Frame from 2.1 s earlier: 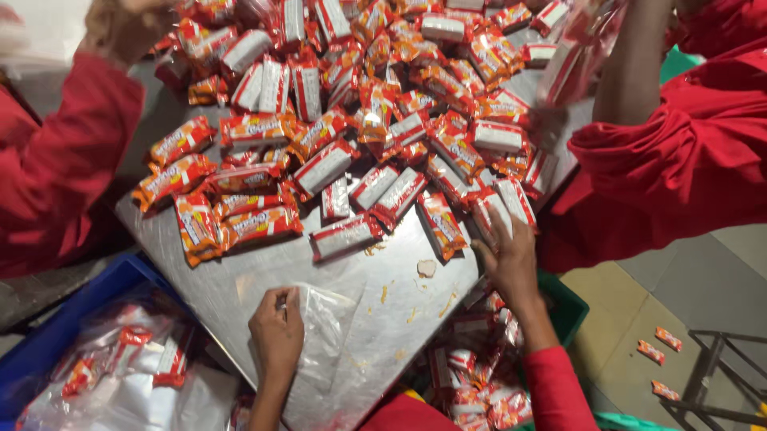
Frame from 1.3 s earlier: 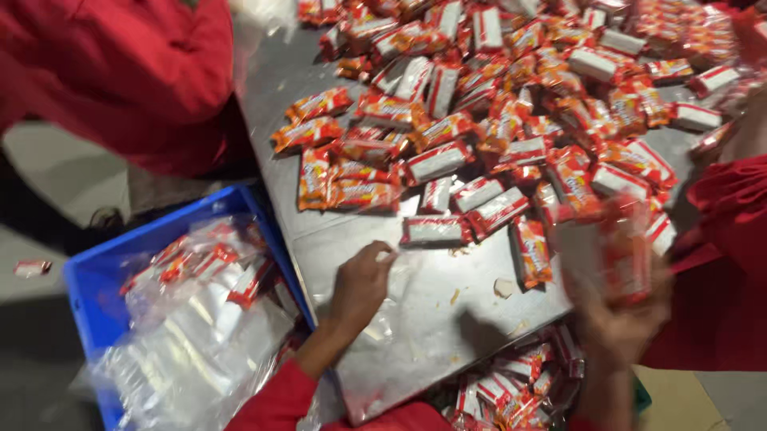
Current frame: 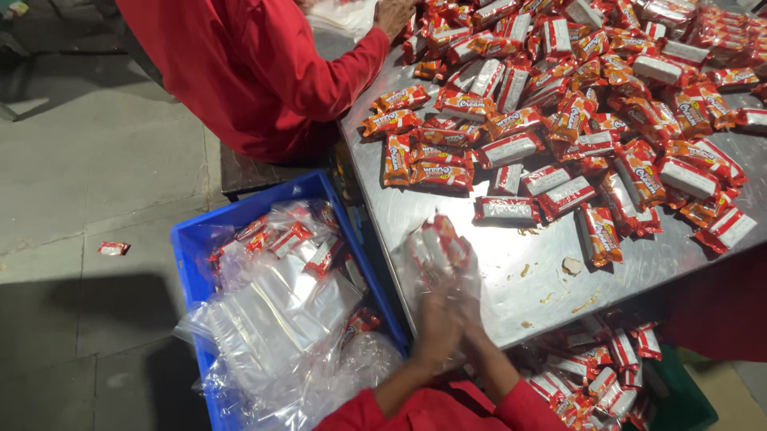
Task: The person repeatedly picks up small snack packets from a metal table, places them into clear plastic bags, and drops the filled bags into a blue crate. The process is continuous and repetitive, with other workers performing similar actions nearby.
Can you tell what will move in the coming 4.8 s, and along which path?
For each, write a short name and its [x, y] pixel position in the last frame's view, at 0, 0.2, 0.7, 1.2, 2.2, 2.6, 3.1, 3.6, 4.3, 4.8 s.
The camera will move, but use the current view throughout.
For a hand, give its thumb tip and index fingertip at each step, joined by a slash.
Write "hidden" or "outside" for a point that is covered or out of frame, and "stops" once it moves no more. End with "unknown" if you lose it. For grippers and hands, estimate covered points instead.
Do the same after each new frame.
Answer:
clear plastic bag: [437, 278] [459, 262] [454, 248] [442, 241] [435, 234] [445, 246] [468, 251] stops
bunch of red snack packets: [436, 245] [451, 226] [455, 221] [452, 217] [448, 194] [460, 210] [480, 218] [476, 216] [492, 215] [489, 212]
bunch of red snack packets: hidden hidden [608, 233] [621, 206] [419, 230] [419, 229] [443, 233] [443, 232] [451, 231] [450, 226]
bunch of red snack packets: hidden hidden hidden hidden hidden [511, 137] [513, 144] [510, 150] [598, 166] [587, 163]
left hand: [455, 295]/[462, 280] [476, 300]/[468, 287] [441, 273]/[440, 259] [438, 271]/[434, 259] [467, 280]/[478, 255] [499, 299]/[509, 283] [473, 272]/[471, 273] [477, 270]/[473, 273] [478, 266]/[475, 270] [478, 263]/[477, 270]
right hand: [441, 273]/[460, 240] [454, 244]/[466, 218] [508, 242]/[511, 222] [587, 235]/[616, 212] [438, 254]/[440, 227] [450, 289]/[457, 260] [523, 177]/[503, 153] [485, 184]/[499, 162] [563, 193]/[600, 166] [551, 198]/[593, 169]

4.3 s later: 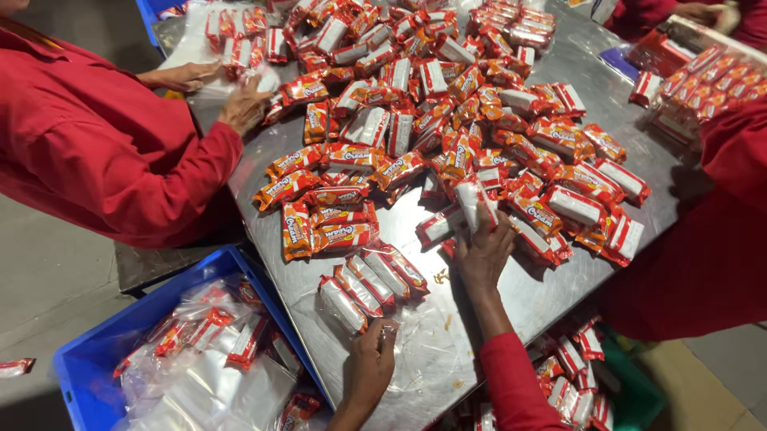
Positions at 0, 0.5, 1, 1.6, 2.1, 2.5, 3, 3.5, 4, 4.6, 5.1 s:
clear plastic bag: [383, 311] [380, 310] [375, 310] [374, 305] [369, 309] [378, 313] [386, 287] [379, 297] [384, 290] [386, 298] [376, 297]
bunch of red snack packets: [391, 273] [387, 269] [385, 274] [380, 272] [368, 273] [378, 283] [374, 260] [366, 266] [370, 261] [366, 268] [357, 266]
bunch of red snack packets: [351, 299] [348, 296] [346, 302] [342, 300] [330, 305] [338, 313] [351, 298] [349, 304] [352, 297] [351, 306] [336, 307]
bunch of red snack packets: [475, 208] [467, 204] [474, 254] [462, 340] [411, 380] [448, 375] [422, 302] [420, 313] [426, 304] [420, 316] [416, 309]
bunch of red snack packets: hidden hidden hidden hidden hidden hidden [539, 244] [539, 244] [509, 228] [492, 308] [395, 322]
left hand: [390, 327]/[390, 330] [389, 326]/[392, 329] [390, 329]/[393, 326] [419, 320]/[420, 325] [413, 286]/[415, 280] [446, 349]/[460, 327] [423, 362]/[425, 323] [416, 360]/[416, 313] [417, 360]/[419, 314] [397, 361]/[396, 337] [415, 388]/[431, 345]
right hand: [462, 228]/[485, 198] [453, 233]/[483, 200] [475, 276]/[490, 241] [451, 355]/[495, 312] [419, 407]/[438, 355] [445, 353]/[453, 328] [428, 319]/[441, 299] [519, 266]/[540, 247] [496, 237]/[521, 209] [500, 322]/[477, 309] [421, 350]/[429, 353]

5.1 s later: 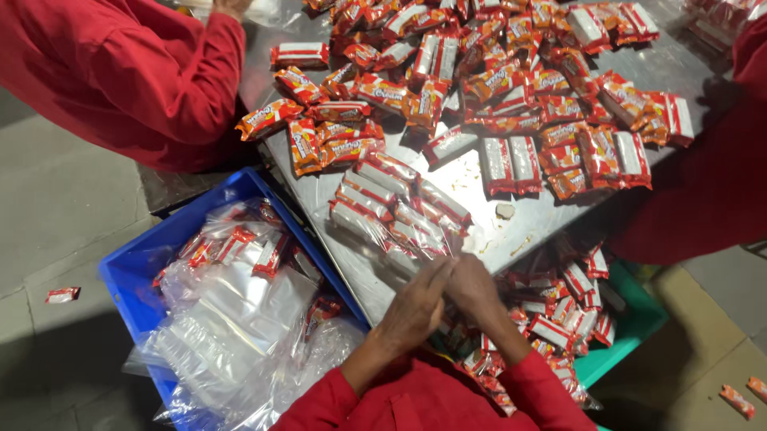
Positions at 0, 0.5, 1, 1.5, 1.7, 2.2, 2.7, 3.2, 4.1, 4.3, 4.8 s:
clear plastic bag: [398, 218] [393, 215] [427, 178] [555, 26] hidden hidden hidden hidden hidden hidden [506, 45]
clear plastic bag: hidden hidden hidden hidden hidden hidden hidden [215, 323] [175, 371] outside [251, 327]
bunch of red snack packets: [379, 182] [385, 180] [378, 156] hidden hidden hidden hidden hidden hidden hidden hidden
bunch of red snack packets: [360, 218] [352, 207] [369, 182] hidden hidden hidden hidden hidden hidden hidden hidden
bunch of red snack packets: [439, 213] [438, 222] [463, 173] hidden hidden hidden hidden hidden hidden hidden hidden
bunch of red snack packets: [417, 245] [397, 243] [446, 206] hidden hidden hidden hidden hidden hidden hidden hidden
left hand: [436, 297]/[453, 257] [420, 287]/[438, 270] [443, 298]/[454, 295] [328, 304]/[335, 299] [228, 324]/[236, 318] [282, 283]/[273, 284] [277, 287]/[275, 284] [274, 320]/[276, 315] [146, 398]/[164, 385] outside [258, 295]/[244, 314]
right hand: [442, 270]/[449, 274] [436, 284]/[440, 256] [482, 197]/[484, 176] [544, 68]/[546, 62] [509, 120]/[513, 112] [424, 231]/[429, 227] [422, 227]/[426, 221] [350, 268]/[335, 238] [259, 333]/[242, 321] [256, 370]/[248, 357] [266, 307]/[272, 304]

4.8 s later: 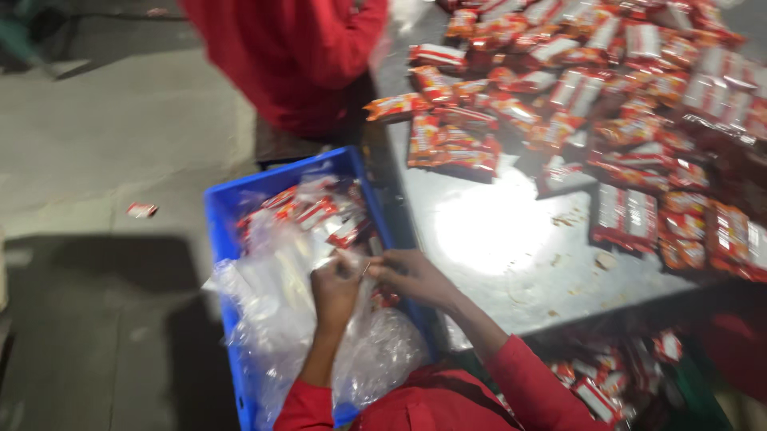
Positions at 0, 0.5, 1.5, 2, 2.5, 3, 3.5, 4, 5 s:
clear plastic bag: [350, 287] [408, 264] [508, 260] [518, 253] [468, 281] [499, 251] [505, 256] [497, 250] [493, 243]
bunch of red snack packets: [624, 218] [624, 218] [655, 216] outside [493, 268] [490, 216] [509, 224] [499, 230] [495, 222]
bunch of red snack packets: hidden hidden hidden hidden [737, 238] [737, 238] [737, 238] [737, 238] [765, 186]
left hand: [370, 260]/[352, 273] [380, 239]/[375, 232] [512, 223]/[510, 225] [527, 230]/[523, 225] [481, 223]/[490, 221] [545, 316]/[562, 303] [527, 311]/[530, 293] [490, 263]/[487, 248] [484, 270]/[481, 244]
right hand: [376, 272]/[377, 272] [476, 291]/[469, 275] [646, 233]/[673, 199] [732, 234]/outside [505, 301]/[501, 269] [497, 268]/[502, 238] [511, 236]/[521, 207] [508, 305]/[513, 278] [690, 247]/[718, 208]

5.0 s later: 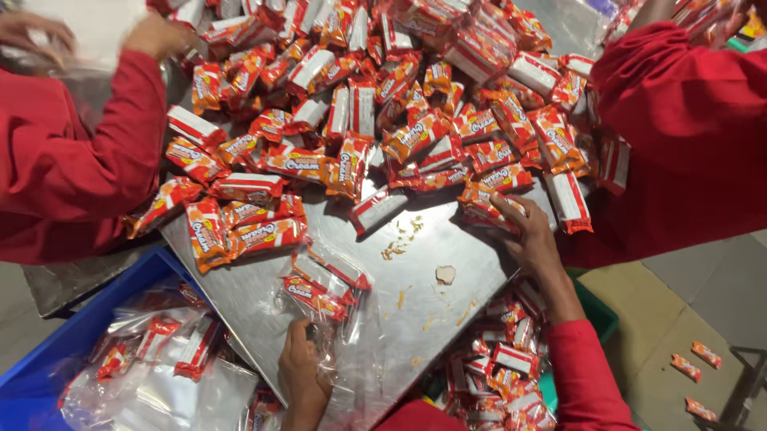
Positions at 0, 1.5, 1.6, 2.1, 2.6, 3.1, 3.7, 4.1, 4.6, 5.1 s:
clear plastic bag: [330, 305] [326, 294] [344, 294] [318, 317] [341, 308] [341, 313] [336, 306] [340, 294] [344, 291] [317, 281]
bunch of red snack packets: [324, 283] [320, 280] [345, 286] [324, 279] [336, 269] [335, 278] [333, 264] [342, 257] [328, 263] [300, 250]
bunch of red snack packets: [491, 207] [298, 305] [301, 338] [269, 349] [296, 311] [292, 318] [289, 327] [300, 313] [270, 362] [270, 318]
bunch of red snack packets: hidden hidden hidden [429, 191] [421, 145] [412, 155] [375, 211] [401, 356] [377, 302] [347, 294]
left hand: [326, 344]/[310, 320] [360, 362]/[364, 342] [360, 361]/[372, 346] [362, 329]/[367, 319] [368, 327]/[373, 328] [366, 325]/[372, 326] [380, 350]/[398, 323] [389, 295]/[398, 300] [418, 358]/[424, 345] [359, 332]/[345, 284]
right hand: [496, 237]/[498, 198] [339, 331]/[335, 309] [358, 336]/[360, 313] [408, 357]/[389, 326] [443, 168]/[426, 129] [411, 182]/[422, 134] [392, 236]/[386, 180] [405, 358]/[415, 323] [416, 309]/[404, 292] [359, 312]/[398, 273]

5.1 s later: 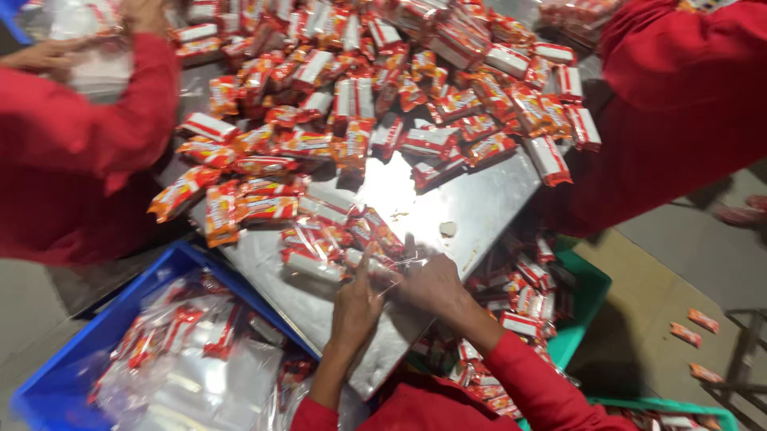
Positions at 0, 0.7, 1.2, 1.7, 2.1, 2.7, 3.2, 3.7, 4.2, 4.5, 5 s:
clear plastic bag: [342, 245] [362, 262] [364, 261] [362, 263] [362, 256] [363, 243] [370, 256] [358, 251] [390, 208] hidden hidden
bunch of red snack packets: [324, 218] [340, 239] [339, 239] [339, 238] [339, 225] [343, 214] [351, 221] [342, 220] [342, 194] hidden hidden
bunch of red snack packets: [314, 255] [326, 276] [328, 275] [327, 275] [328, 266] [331, 252] [333, 255] [319, 254] [334, 221] hidden hidden
bunch of red snack packets: [374, 243] [403, 263] [403, 256] [403, 259] [396, 255] [396, 247] [411, 245] [413, 241] [420, 190] hidden hidden
red and white snack packet: [548, 159] [569, 146] [545, 108] [533, 166] hidden hidden hidden hidden hidden hidden hidden
bunch of red snack packets: hidden hidden hidden hidden [473, 163] [488, 274] [385, 285] [372, 276] [415, 229] hidden hidden
left hand: [383, 289]/[367, 245] [397, 320]/[380, 270] [401, 310]/[381, 264] [400, 308]/[380, 263] [396, 304]/[376, 261] [376, 308]/[376, 283] [419, 330]/[426, 291] [415, 316]/[422, 280] [425, 300]/[425, 274] [307, 354]/[306, 345] [232, 390]/[232, 386]
right hand: [381, 273]/[412, 237] [557, 163]/[571, 144] [529, 120]/[524, 99] [499, 153]/[493, 137] [480, 185]/[475, 155] [478, 263]/[454, 264] [414, 300]/[427, 274] [407, 320]/[404, 300] [421, 239]/[423, 210] [440, 158]/[444, 137] [369, 277]/[365, 261]

